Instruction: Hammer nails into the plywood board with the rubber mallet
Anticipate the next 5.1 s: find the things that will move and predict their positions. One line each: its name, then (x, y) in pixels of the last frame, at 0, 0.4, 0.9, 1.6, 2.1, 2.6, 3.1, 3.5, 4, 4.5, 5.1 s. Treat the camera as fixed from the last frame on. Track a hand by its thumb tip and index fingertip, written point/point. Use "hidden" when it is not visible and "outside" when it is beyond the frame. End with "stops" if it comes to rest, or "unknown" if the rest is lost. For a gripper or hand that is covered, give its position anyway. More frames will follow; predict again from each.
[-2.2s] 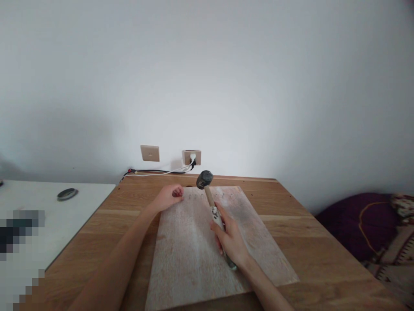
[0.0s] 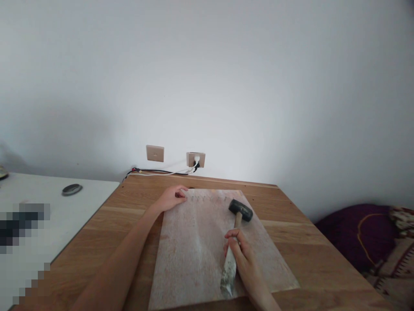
rubber mallet with white handle: (234, 238) (226, 237) (236, 240) (236, 240) (236, 240) (236, 240) (235, 240) (235, 241) (230, 237) stops
plywood board: (215, 243) (215, 243) (226, 243) (276, 239) (254, 233) (205, 239) stops
left hand: (186, 199)/(188, 193) (181, 197)/(182, 188) (182, 198)/(181, 196) (230, 199)/(231, 193) (211, 191)/(210, 190) (168, 191)/(165, 193) (173, 194)/(176, 193) (180, 196)/(181, 194) (176, 199)/(178, 199) (182, 182)/(182, 185) (183, 198)/(182, 202)
right hand: (228, 234)/(227, 239) (215, 245)/(213, 243) (238, 303)/(234, 277) (372, 307)/(348, 288) (331, 288)/(323, 275) (275, 296)/(271, 280) unknown

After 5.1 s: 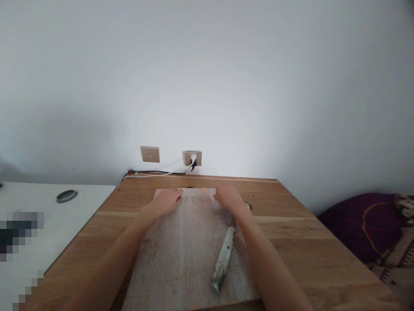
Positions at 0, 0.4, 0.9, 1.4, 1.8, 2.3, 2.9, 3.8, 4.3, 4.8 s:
plywood board: (197, 244) (197, 244) (197, 244) (197, 244) (197, 244) (197, 244) (197, 244) (197, 244) (203, 239) (154, 231)
left hand: (181, 198)/(180, 202) (179, 183)/(178, 189) (184, 199)/(186, 200) (188, 192)/(187, 198) (192, 194)/(190, 197) (202, 191)/(202, 195) (204, 197)/(204, 206) (200, 250)/(203, 246) (153, 289)/(158, 265) (82, 271)/(97, 257)
right hand: (216, 196)/(216, 197) (215, 181)/(213, 187) (208, 197)/(208, 200) (203, 185)/(203, 194) (202, 193)/(201, 193) (206, 189)/(206, 193) (201, 191)/(196, 184) (237, 196)/(232, 192) (256, 290)/(257, 260) (203, 289)/(201, 259)

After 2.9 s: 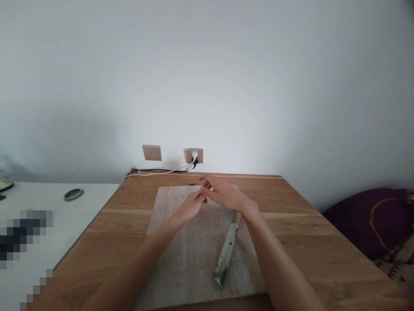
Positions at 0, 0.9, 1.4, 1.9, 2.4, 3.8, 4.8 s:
rubber mallet with white handle: (233, 232) (233, 232) (233, 232) (233, 232) (233, 232) (261, 242) (274, 243)
plywood board: (201, 239) (201, 239) (205, 235) (157, 228) (160, 228) (207, 235) (207, 235)
small metal nail: hidden hidden hidden hidden hidden (207, 210) (233, 195)
left hand: (206, 195)/(206, 203) (202, 246)/(204, 242) (157, 283)/(162, 260) (90, 265)/(103, 252) (95, 266)/(105, 250) (197, 217)/(203, 220) (233, 197)/(233, 196)
right hand: (202, 189)/(198, 182) (238, 193)/(234, 189) (258, 285)/(259, 256) (206, 283)/(204, 254) (209, 277)/(208, 253) (259, 251)/(255, 238) (266, 243)/(264, 248)

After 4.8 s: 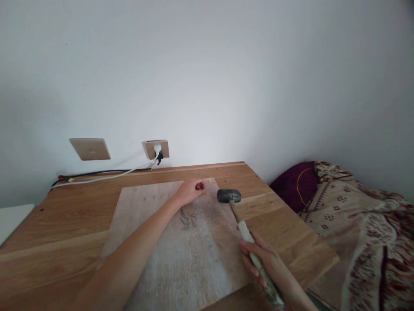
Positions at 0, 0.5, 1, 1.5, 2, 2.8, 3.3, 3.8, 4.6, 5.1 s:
rubber mallet with white handle: (245, 232) (229, 210) (227, 213) (230, 214) (232, 216) (234, 217) (233, 216) (221, 214) (224, 216) (228, 215)
small metal nail: hidden hidden hidden hidden (201, 203) (196, 188) (197, 189) (195, 188) (194, 191) (194, 191)
left hand: (204, 192)/(204, 190) (204, 192)/(205, 183) (201, 192)/(205, 184) (198, 196)/(200, 191) (194, 207)/(199, 209) (195, 189)/(198, 188) (194, 191)/(198, 190) (193, 192)/(197, 184) (181, 199)/(192, 192) (183, 206)/(189, 207)
right hand: (240, 238)/(236, 239) (229, 218)/(225, 206) (229, 222)/(223, 207) (232, 224)/(226, 210) (232, 227)/(230, 213) (233, 225)/(229, 213) (233, 227)/(229, 214) (224, 224)/(218, 209) (224, 227)/(220, 211) (229, 225)/(226, 211)

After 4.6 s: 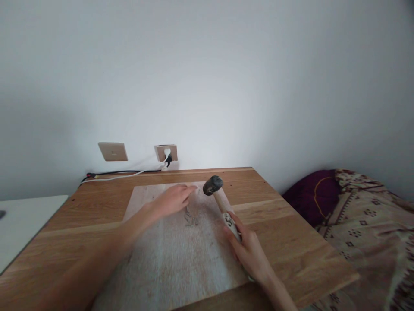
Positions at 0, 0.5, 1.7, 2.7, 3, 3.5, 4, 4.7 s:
rubber mallet with white handle: (227, 218) (231, 217) (209, 212) (223, 217) (223, 217) (224, 217) (224, 217) hidden
small metal nail: hidden (192, 205) (188, 192) (189, 193) (189, 193) hidden hidden hidden
small metal nail: hidden hidden hidden hidden (192, 217) (185, 190) stops
left hand: (186, 198)/(196, 192) (187, 205)/(193, 206) (186, 194)/(191, 187) (185, 217)/(190, 219) (184, 220)/(189, 224) (182, 197)/(186, 194) (179, 192)/(183, 192) (181, 193)/(186, 192)
right hand: (225, 226)/(223, 211) (230, 225)/(229, 213) (209, 222)/(206, 205) (220, 226)/(219, 212) stops

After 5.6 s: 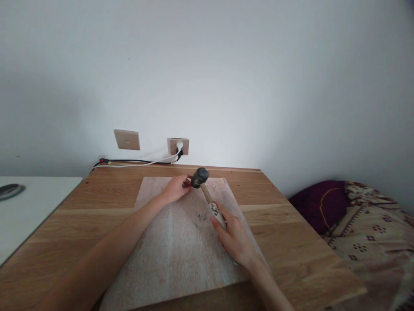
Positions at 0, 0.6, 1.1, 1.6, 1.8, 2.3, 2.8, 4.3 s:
rubber mallet with white handle: (213, 208) (211, 210) (229, 212) (232, 216) (232, 214) (230, 216) (220, 212) (222, 206)
small metal nail: hidden hidden hidden hidden (212, 222) (184, 185) stops
left hand: (191, 188)/(194, 182) (187, 189)/(194, 182) (192, 212)/(202, 211) (204, 219)/(204, 224) (206, 218)/(205, 225) (184, 184)/(186, 186) (184, 188)/(185, 188) (179, 187)/(185, 188)
right hand: (213, 214)/(209, 202) (211, 218)/(208, 203) (226, 220)/(224, 206) (231, 224)/(228, 209) (231, 223)/(228, 208) (230, 224)/(226, 209) (220, 222)/(217, 207) (220, 213)/(217, 201)

